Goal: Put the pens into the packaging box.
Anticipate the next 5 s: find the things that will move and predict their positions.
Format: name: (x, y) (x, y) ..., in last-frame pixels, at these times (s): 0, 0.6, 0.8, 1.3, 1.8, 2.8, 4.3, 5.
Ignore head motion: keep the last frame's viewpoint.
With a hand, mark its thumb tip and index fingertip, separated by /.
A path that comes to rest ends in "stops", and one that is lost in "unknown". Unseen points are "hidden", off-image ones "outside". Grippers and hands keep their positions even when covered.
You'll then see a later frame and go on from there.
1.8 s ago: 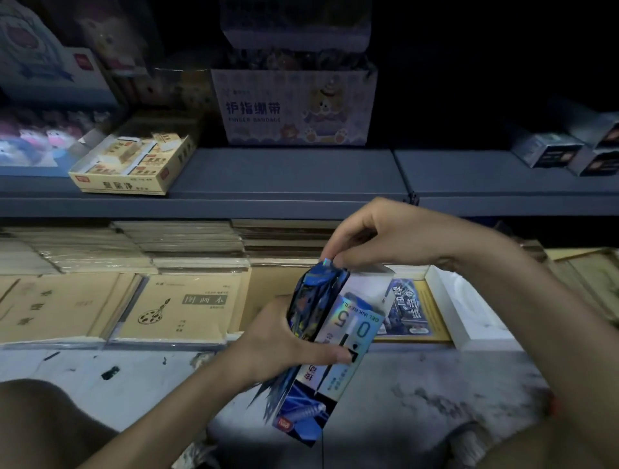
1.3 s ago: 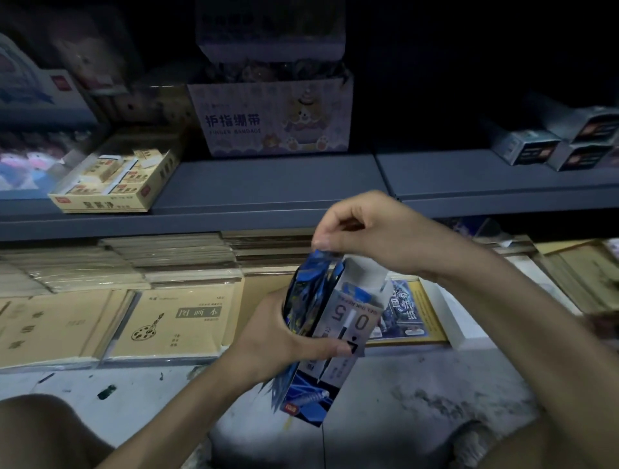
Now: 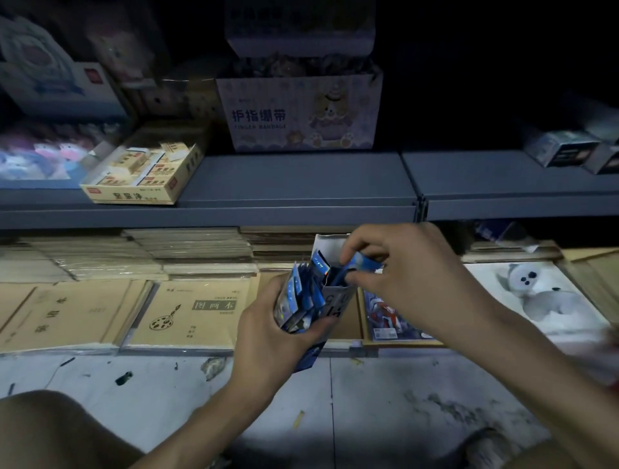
blue pen packaging box: (330, 298) (333, 312) (342, 310) (354, 282) (354, 289) (354, 264) (322, 273) (324, 266)
bunch of blue wrapped pens: (297, 302) (300, 307) (308, 308) (318, 306) (317, 301) (321, 301) (289, 289) (294, 286)
pen in blue holographic wrapper: (354, 267) (356, 271) (358, 273) (375, 261) (360, 277) hidden hidden hidden
pen in blue holographic wrapper: hidden hidden hidden hidden hidden (347, 279) (389, 230) (409, 308)
left hand: (333, 319)/(309, 286) (339, 335)/(316, 295) (343, 332)/(318, 293) (325, 328)/(313, 283) (349, 323)/(321, 288) (324, 320)/(314, 279) (316, 305)/(287, 272) (322, 303)/(293, 269)
right hand: (344, 278)/(344, 265) (342, 292)/(355, 259) (344, 290)/(345, 274) (366, 265)/(382, 255) (360, 266)/(375, 264) (345, 275)/(356, 282) (456, 198)/(454, 208) (411, 294)/(408, 275)

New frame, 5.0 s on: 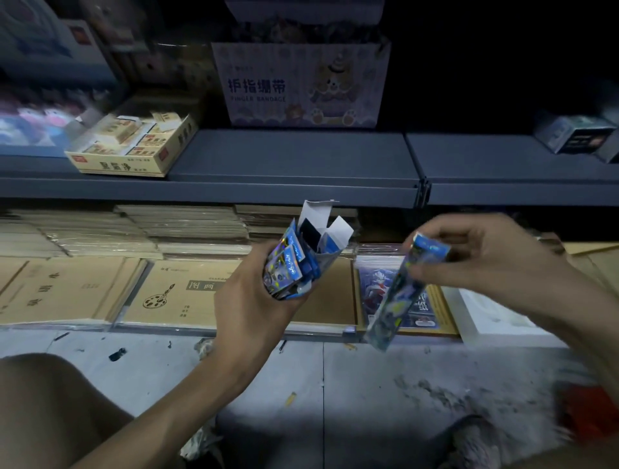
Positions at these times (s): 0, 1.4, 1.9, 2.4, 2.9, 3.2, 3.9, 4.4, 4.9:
blue pen packaging box: (319, 247) (344, 250) (347, 253) (354, 251) (342, 235) (337, 235) (331, 243) (358, 247) (356, 244)
bunch of blue wrapped pens: (287, 266) (312, 272) (313, 278) (321, 276) (318, 282) (317, 278) (296, 261) (327, 277) (329, 275)
pen in blue holographic wrapper: (404, 292) (448, 205) (422, 219) hidden hidden hidden hidden hidden hidden
pen in blue holographic wrapper: hidden hidden hidden hidden (337, 254) (350, 235) (426, 201) (403, 235) hidden
left hand: (316, 285)/(286, 249) (341, 292)/(321, 259) (336, 298)/(317, 254) (335, 300)/(317, 259) (316, 299)/(308, 257) (316, 299)/(305, 255) (329, 280)/(301, 247) (335, 300)/(323, 256) (340, 298)/(322, 258)
right hand: (407, 278)/(406, 258) (395, 233)/(398, 210) (366, 258)/(373, 243) (371, 224)/(377, 241) (379, 237)/(382, 249) (408, 201)/(395, 218) (478, 187)/(481, 183) (433, 216)/(434, 212) (357, 250)/(379, 272)

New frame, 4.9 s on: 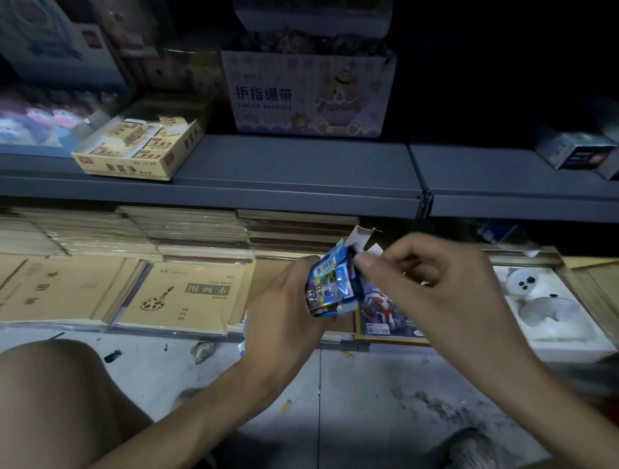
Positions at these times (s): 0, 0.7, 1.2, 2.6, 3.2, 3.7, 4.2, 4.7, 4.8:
blue pen packaging box: (358, 253) (360, 236) (357, 236) (365, 253) (372, 255) (365, 239) (354, 254) (336, 254) (334, 255)
bunch of blue wrapped pens: (330, 283) (322, 273) (323, 282) (332, 287) (331, 303) (329, 297) (319, 279) (308, 267) (304, 265)
pen in blue holographic wrapper: hidden (339, 275) (368, 267) hidden hidden hidden hidden hidden hidden
pen in blue holographic wrapper: hidden hidden hidden (330, 268) (343, 281) (347, 266) (417, 205) (431, 212) (436, 210)
left hand: (341, 307)/(323, 266) (337, 298)/(320, 257) (338, 300)/(321, 261) (329, 306)/(328, 267) (311, 318)/(326, 265) (310, 306)/(317, 257) (322, 299)/(310, 259) (335, 283)/(307, 250) (334, 282)/(308, 252)
right hand: (360, 261)/(382, 282) (371, 269)/(384, 276) (376, 252)/(379, 257) (375, 247)/(384, 270) (374, 265)/(385, 278) (389, 225)/(397, 261) (475, 186)/(472, 203) (485, 193)/(483, 220) (491, 190)/(491, 219)

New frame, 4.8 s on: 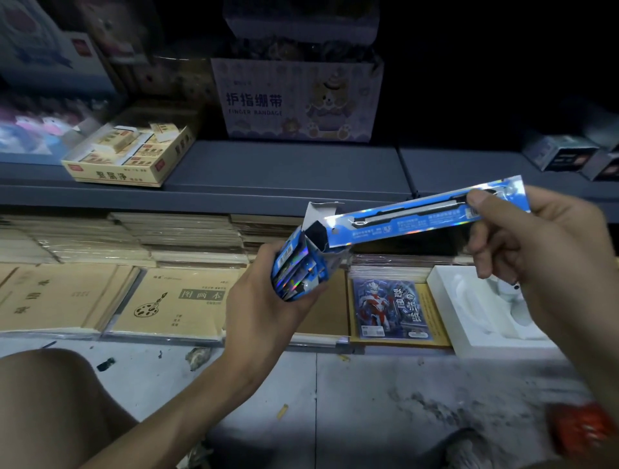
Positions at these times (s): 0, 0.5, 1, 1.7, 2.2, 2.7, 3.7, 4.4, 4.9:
blue pen packaging box: (325, 259) (330, 255) (356, 271) (364, 257) (344, 244) (341, 240) (356, 284) (362, 251) (349, 267)
bunch of blue wrapped pens: (296, 269) (303, 276) (319, 288) (324, 313) (316, 300) (314, 297) (323, 281) (325, 309) (315, 287)
pen in blue holographic wrapper: (424, 213) (415, 226) (360, 269) hidden hidden hidden hidden hidden hidden
pen in blue holographic wrapper: hidden hidden hidden (335, 291) (345, 263) (359, 253) (411, 242) hidden hidden
pen in blue holographic wrapper: hidden hidden hidden hidden hidden hidden (331, 260) (346, 281) (427, 216)
left hand: (326, 286)/(299, 256) (331, 295)/(304, 254) (346, 311)/(327, 268) (306, 316)/(319, 270) (317, 311)/(311, 267) (329, 303)/(311, 268) (350, 312)/(330, 269) (334, 322)/(328, 273) (330, 312)/(315, 274)
right hand: (476, 193)/(477, 221) (457, 204)/(457, 231) (385, 240)/(392, 251) (359, 271)/(357, 282) (399, 230)/(396, 239) (407, 221)/(395, 244) (453, 213)/(442, 234) (386, 226)/(395, 281) (484, 193)/(500, 188)

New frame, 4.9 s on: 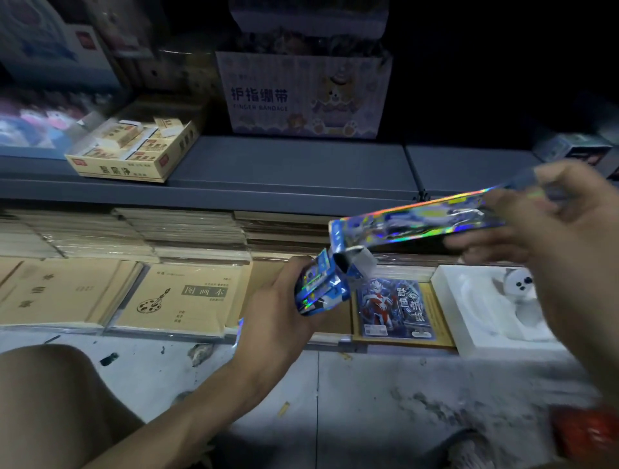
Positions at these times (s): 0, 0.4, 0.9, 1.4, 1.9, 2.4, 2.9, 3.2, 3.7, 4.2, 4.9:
blue pen packaging box: (354, 266) (344, 290) (372, 271) (369, 270) (373, 263) (365, 245) (366, 253) (352, 243) (337, 286) (343, 293) (368, 260)
bunch of blue wrapped pens: (319, 285) (318, 279) (340, 297) (336, 296) (332, 312) (329, 301) (331, 308) (325, 298) (318, 285) (324, 290) (332, 315)
pen in blue holographic wrapper: (435, 215) (448, 228) (411, 260) hidden hidden hidden hidden hidden hidden hidden hidden
pen in blue holographic wrapper: hidden hidden hidden hidden (343, 287) (349, 268) (358, 280) (367, 267) (441, 200) (444, 240) hidden
pen in blue holographic wrapper: hidden hidden hidden hidden hidden hidden hidden hidden (336, 256) (336, 261) (361, 290)
left hand: (334, 311)/(320, 272) (350, 308)/(327, 265) (334, 324)/(341, 278) (341, 320)/(338, 274) (311, 324)/(332, 273) (323, 321)/(327, 266) (318, 325)/(327, 273) (322, 314)/(328, 269) (336, 297)/(324, 266) (347, 303)/(333, 270) (340, 320)/(343, 276)
right hand: (495, 191)/(512, 187) (490, 210)/(492, 199) (409, 250)/(425, 247) (383, 257)/(389, 278) (358, 287)/(368, 294) (399, 256)/(388, 256) (380, 259)/(385, 256) (418, 232)/(409, 223) (512, 189)/(504, 173) (483, 233)/(492, 214) (406, 266)/(413, 256)

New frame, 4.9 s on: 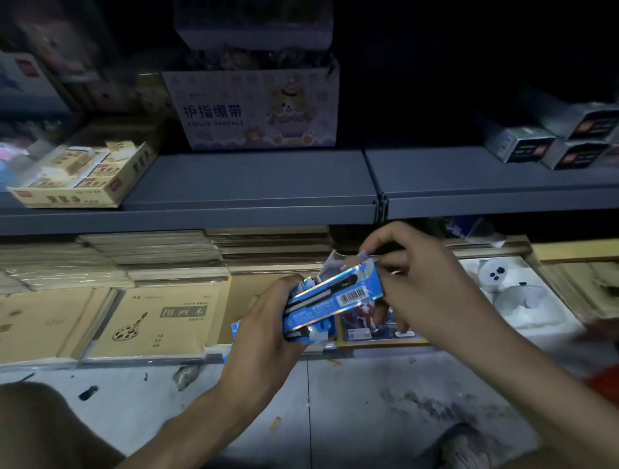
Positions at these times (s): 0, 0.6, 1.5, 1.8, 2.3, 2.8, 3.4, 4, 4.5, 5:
blue pen packaging box: (335, 267) (324, 256) (319, 292) (338, 280) (334, 277) (329, 267) (328, 254) (308, 304) (335, 282) (335, 283)
bunch of blue wrapped pens: (302, 327) (294, 320) (288, 296) (306, 310) (302, 306) (301, 316) (296, 318) (280, 288) (300, 298) (298, 298)
pen in blue holographic wrapper: (327, 299) (317, 290) (400, 227) (367, 260) (342, 278) hidden hidden hidden hidden hidden
pen in blue holographic wrapper: hidden hidden hidden hidden hidden (299, 298) (309, 284) (426, 215) (415, 228) (403, 241)
left hand: (312, 331)/(309, 286) (299, 325)/(296, 283) (325, 315)/(303, 274) (322, 332)/(312, 288) (303, 328)/(303, 291) (291, 328)/(300, 284) (287, 332)/(295, 283) (318, 312)/(295, 273) (330, 321)/(311, 282) (325, 321)/(308, 285)
right hand: (367, 271)/(371, 261) (329, 270)/(343, 290) (438, 207)/(438, 214) (367, 260)/(382, 275) (350, 260)/(356, 274) (313, 286)/(338, 289) (351, 252)/(346, 258) (469, 196)/(489, 176) (446, 216)/(457, 204) (428, 223)/(443, 215)

